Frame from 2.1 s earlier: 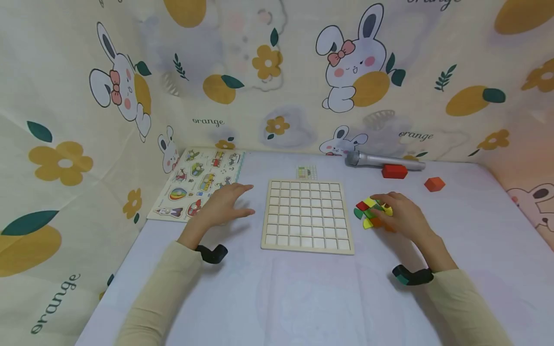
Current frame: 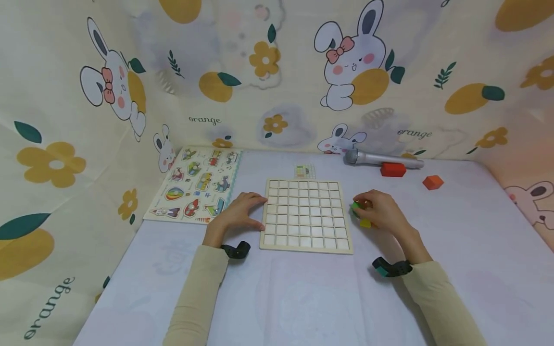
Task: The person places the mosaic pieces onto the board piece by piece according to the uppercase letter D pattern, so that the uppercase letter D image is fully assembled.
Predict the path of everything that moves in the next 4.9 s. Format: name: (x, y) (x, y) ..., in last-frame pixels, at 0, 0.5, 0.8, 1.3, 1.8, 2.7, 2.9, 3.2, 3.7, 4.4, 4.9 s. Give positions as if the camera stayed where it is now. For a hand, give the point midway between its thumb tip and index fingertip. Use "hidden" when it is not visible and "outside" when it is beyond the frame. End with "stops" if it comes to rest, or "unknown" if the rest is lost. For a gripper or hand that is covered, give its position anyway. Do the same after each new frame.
light green square tile: (356, 206) (309, 199) (292, 194) (284, 192) stops
light green square tile: (378, 197) (378, 197) (378, 197) (378, 197) (378, 197) (378, 197) (378, 197) (378, 197) (377, 197) (371, 191) (320, 190)
right hand: (359, 206) (313, 197) (295, 192) (287, 191) (286, 191) (330, 184) (347, 185) (370, 190) (381, 196) (375, 192) (325, 190)

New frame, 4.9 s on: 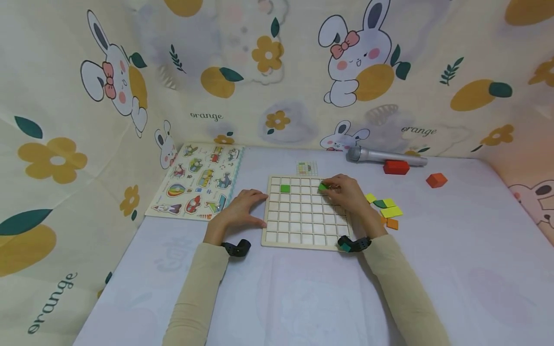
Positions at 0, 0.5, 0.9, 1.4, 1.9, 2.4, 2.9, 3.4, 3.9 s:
light green square tile: (323, 187) (300, 190) (295, 189) stops
yellow quarter-circle tile: (370, 197) (370, 197) (370, 197) (370, 197) (370, 197) (370, 197) (369, 197) (358, 192) (315, 192)
right hand: (328, 187) (304, 191) (301, 191) (307, 186) (345, 184) (368, 195) (372, 197) (362, 192) (321, 191)

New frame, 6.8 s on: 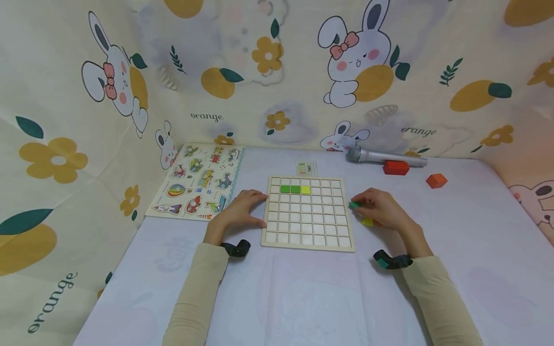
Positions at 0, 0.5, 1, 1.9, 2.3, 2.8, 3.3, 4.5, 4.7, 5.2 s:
dark green quarter-circle tile: (353, 206) (326, 199) (318, 198) stops
red square tile: (364, 201) (364, 201) (364, 201) (364, 201) (364, 200) (364, 199) (353, 199) (318, 208) stops
right hand: (358, 206) (329, 201) (320, 200) (330, 195) (356, 193) (366, 200) (357, 199) (324, 210) (323, 211) (347, 200)

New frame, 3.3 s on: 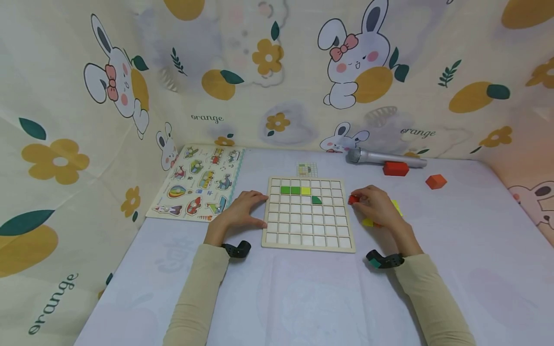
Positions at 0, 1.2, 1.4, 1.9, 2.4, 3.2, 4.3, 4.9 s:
red square tile: (353, 200) (318, 208) stops
dark green quarter-circle tile: (381, 205) (381, 205) (381, 205) (381, 204) (381, 204) (378, 204) (320, 220) (317, 219)
right hand: (357, 200) (324, 211) (323, 212) (347, 201) (380, 205) (377, 205) (322, 222) (325, 220)

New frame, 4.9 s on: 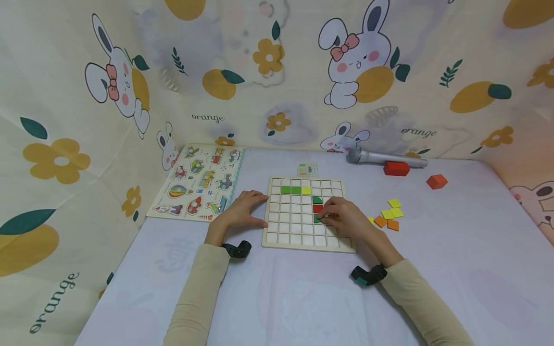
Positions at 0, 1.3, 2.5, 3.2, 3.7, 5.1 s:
yellow quarter-circle tile: (370, 220) (368, 222) (342, 220) (307, 229) (310, 232) (307, 228)
right hand: (325, 220) (369, 219) (346, 221) (313, 231) (317, 235) (348, 222)

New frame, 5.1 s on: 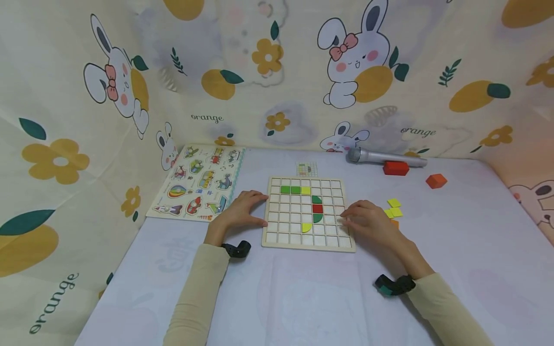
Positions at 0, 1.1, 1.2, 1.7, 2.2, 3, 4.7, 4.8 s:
orange square tile: hidden (376, 221) (375, 221) (357, 219) (313, 226) (295, 227) stops
right hand: (348, 222) (380, 222) (379, 222) (362, 220) (318, 228) (301, 230) (392, 217) (393, 219)

